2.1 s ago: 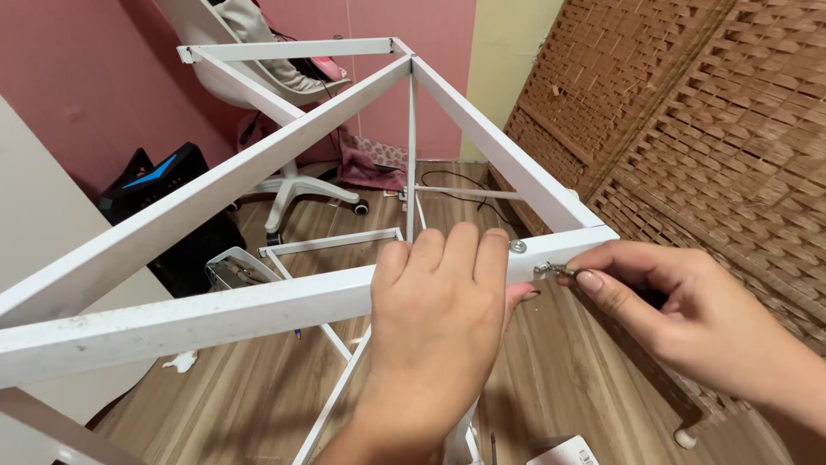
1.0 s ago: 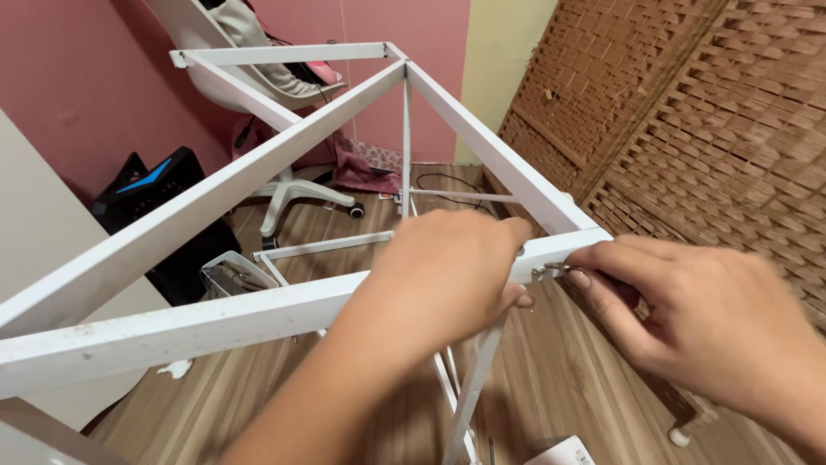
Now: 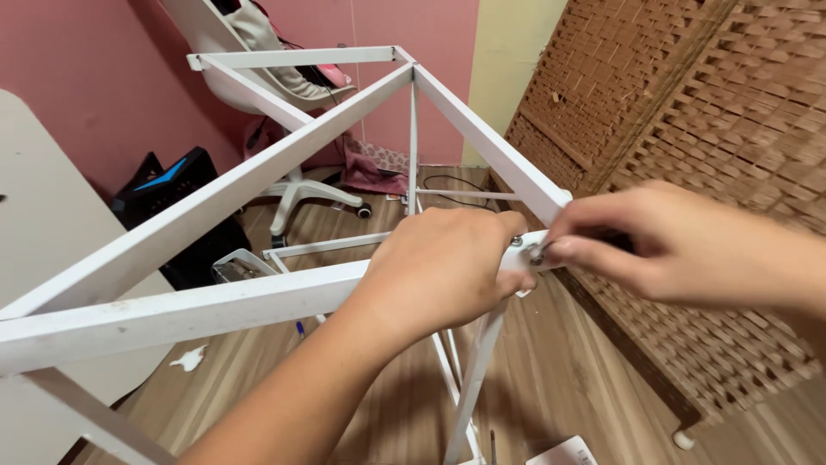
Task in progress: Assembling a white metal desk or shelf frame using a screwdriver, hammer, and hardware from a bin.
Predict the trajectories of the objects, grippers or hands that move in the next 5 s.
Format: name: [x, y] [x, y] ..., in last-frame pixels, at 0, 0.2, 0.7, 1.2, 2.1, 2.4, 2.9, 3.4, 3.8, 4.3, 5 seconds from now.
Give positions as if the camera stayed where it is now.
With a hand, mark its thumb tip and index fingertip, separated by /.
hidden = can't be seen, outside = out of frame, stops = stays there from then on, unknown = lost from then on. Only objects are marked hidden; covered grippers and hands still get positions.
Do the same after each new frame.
needle-nose pliers with dark handles: [547, 245] [630, 209] [587, 215] [593, 218] [538, 308] [535, 283] [559, 271] [539, 291] [549, 281] [551, 266] [544, 264]
left hand: [527, 287]/[506, 249] [525, 275]/[502, 259] [525, 270]/[489, 254] [513, 297]/[511, 245] [496, 284]/[504, 238] [501, 284]/[499, 237] [487, 294]/[489, 244] [491, 293]/[493, 244] [486, 297]/[493, 248] [486, 272]/[493, 247] [485, 277]/[489, 246]
right hand: [548, 263]/[550, 262] [609, 214]/[596, 188] [562, 216]/[552, 221] [571, 215]/[561, 217] [546, 326]/[526, 307] [538, 303]/[519, 301] [569, 254]/[541, 260] [541, 312]/[543, 295] [551, 295]/[560, 280] [579, 283]/[575, 263] [576, 283]/[572, 257]

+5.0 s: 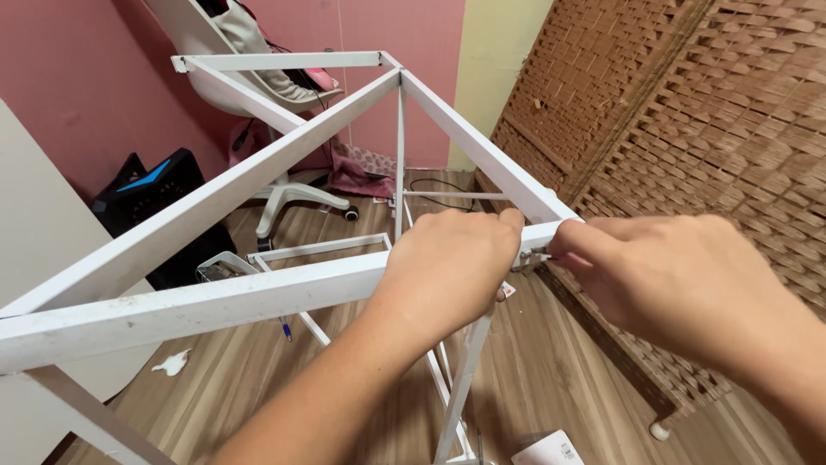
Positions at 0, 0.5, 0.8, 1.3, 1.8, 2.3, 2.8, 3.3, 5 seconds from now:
small metal bolt: [525, 256] [525, 253] [524, 253] [521, 251] [522, 250] [518, 245] [518, 245] [518, 247] [545, 247]
left hand: [488, 265]/[491, 235] [489, 284]/[489, 241] [492, 286]/[489, 240] [482, 262]/[486, 237] [488, 258]/[490, 233] [483, 253]/[486, 233] [483, 249]/[486, 229] [484, 257]/[486, 232] [516, 270]/[483, 226]
right hand: [573, 270]/[569, 246] [560, 273]/[567, 252] [555, 278]/[562, 263] [551, 268]/[549, 273] [552, 267]/[547, 276] [546, 265]/[541, 268] [543, 267]/[537, 267] [552, 265]/[550, 247] unknown

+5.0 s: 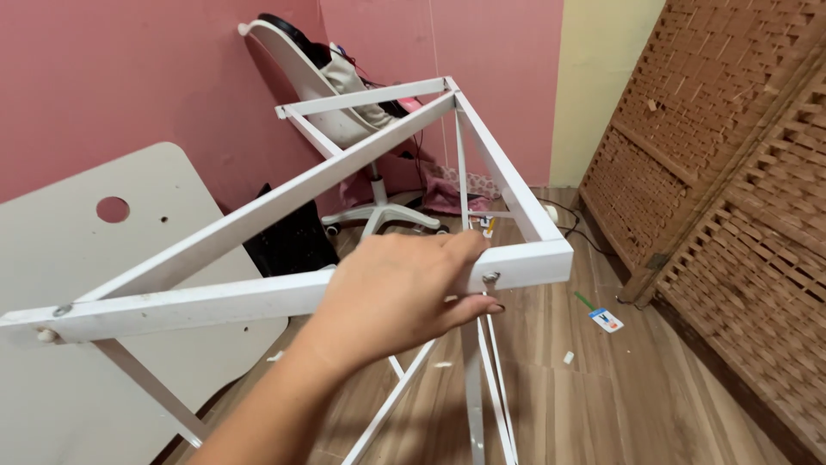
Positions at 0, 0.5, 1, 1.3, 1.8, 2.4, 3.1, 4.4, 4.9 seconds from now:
slim silver metal tool: hidden hidden [565, 421] [601, 307] [623, 292] [572, 303] [534, 308] hidden hidden
left hand: [496, 310]/[464, 259] [506, 309]/[465, 266] [516, 311]/[493, 261] [524, 321]/[502, 267] [543, 322]/[521, 271] [520, 311]/[502, 273] [510, 326]/[474, 280] [521, 307]/[486, 267] [521, 279]/[488, 260]

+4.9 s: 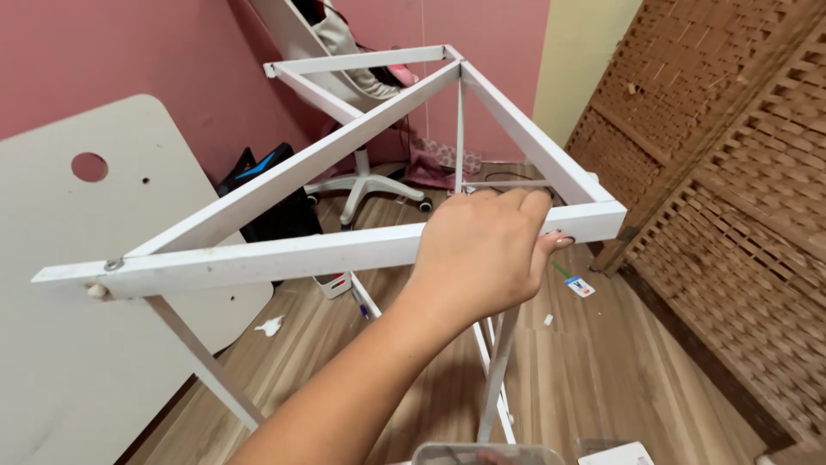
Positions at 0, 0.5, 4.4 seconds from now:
left hand: [559, 242]/[525, 227] [549, 268]/[522, 223] [541, 270]/[519, 226]
right hand: [503, 416]/[503, 396] [531, 368]/[528, 344] outside/[611, 435]

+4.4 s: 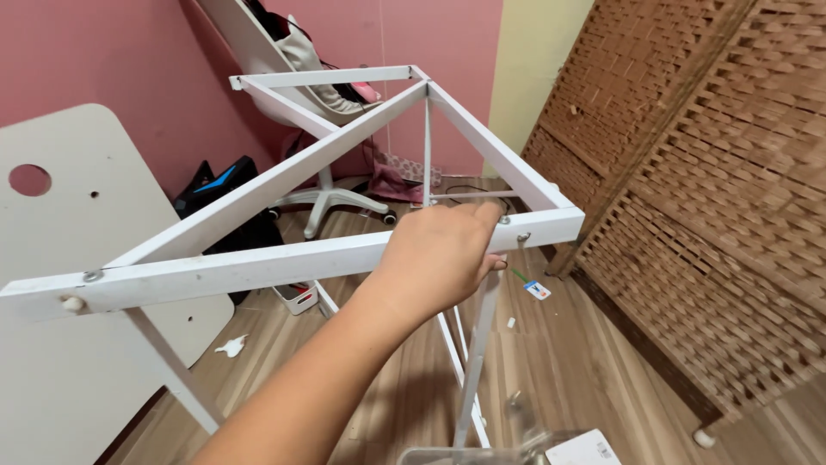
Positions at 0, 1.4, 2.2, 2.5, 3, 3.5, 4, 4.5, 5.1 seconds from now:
multi-tool hammer with brown handle: hidden [609, 394] [622, 392] [608, 380] [605, 386] [572, 373] [518, 453] outside outside
clear plastic hardware bin: [472, 457] [472, 457] [472, 457] [472, 457] [472, 457] [472, 457] [472, 457] outside outside
left hand: [501, 265]/[480, 225] [500, 285]/[482, 235] [530, 187]/[532, 204] [514, 216]/[519, 226] [516, 198]/[493, 227] [515, 208]/[487, 215] outside/[392, 460] [407, 427]/[413, 406] [397, 330]/[391, 321]
right hand: [565, 446]/[572, 416] [576, 335]/[547, 337] [589, 406]/[585, 353] [593, 404]/[583, 353] [587, 398]/[576, 365] [551, 387]/[551, 370] outside [527, 432]/[528, 410] [595, 438]/[578, 434]

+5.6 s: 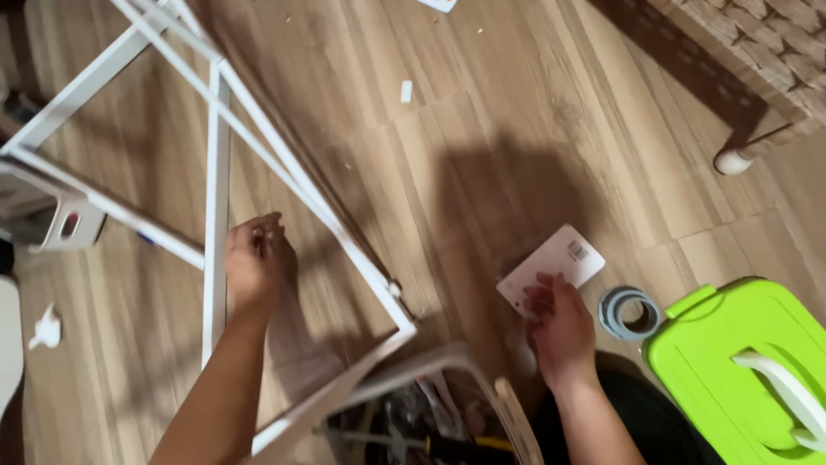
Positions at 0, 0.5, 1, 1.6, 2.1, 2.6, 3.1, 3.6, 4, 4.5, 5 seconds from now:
clear plastic hardware bin: [419, 420] [427, 428] outside outside stops
black and yellow screwdriver: [432, 444] [432, 444] [431, 430] outside outside outside outside outside outside hidden hidden
left hand: [269, 237]/[268, 225] outside/[299, 436] outside outside outside outside outside outside/[366, 453] outside/[408, 432] outside/[367, 454] outside
right hand: [566, 283]/[542, 279] [519, 328]/[512, 321] [449, 416]/[435, 380] outside outside/[487, 454] outside outside outside outside outside/[503, 452] [550, 412]/[537, 394]

